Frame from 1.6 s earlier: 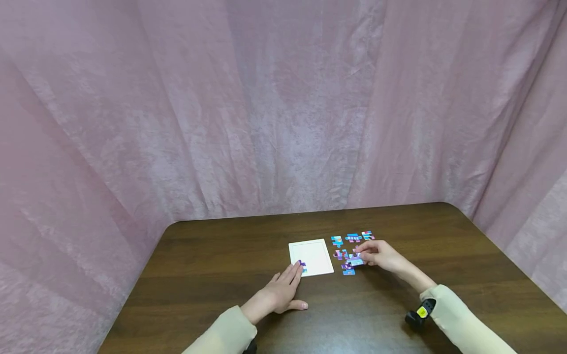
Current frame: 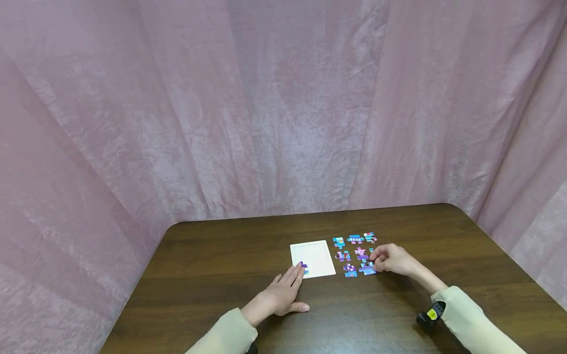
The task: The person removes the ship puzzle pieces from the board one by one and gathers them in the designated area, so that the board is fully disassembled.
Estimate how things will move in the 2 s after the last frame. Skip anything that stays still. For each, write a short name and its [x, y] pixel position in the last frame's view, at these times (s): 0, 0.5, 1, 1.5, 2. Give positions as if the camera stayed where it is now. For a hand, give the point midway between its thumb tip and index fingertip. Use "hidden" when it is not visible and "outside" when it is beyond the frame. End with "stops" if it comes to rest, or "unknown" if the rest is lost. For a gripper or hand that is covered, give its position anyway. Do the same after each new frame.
right hand: [368, 265] [368, 263] [355, 257] [335, 259] [314, 263]

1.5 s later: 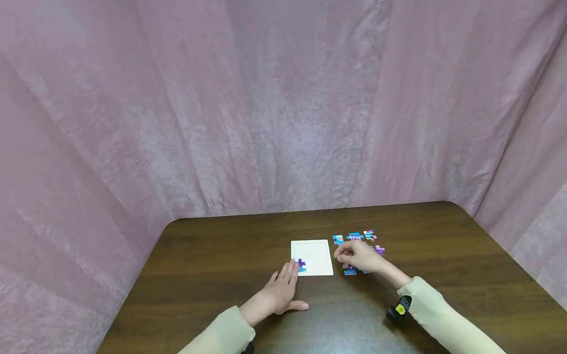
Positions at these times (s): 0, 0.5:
right hand: [334, 257] [313, 262]

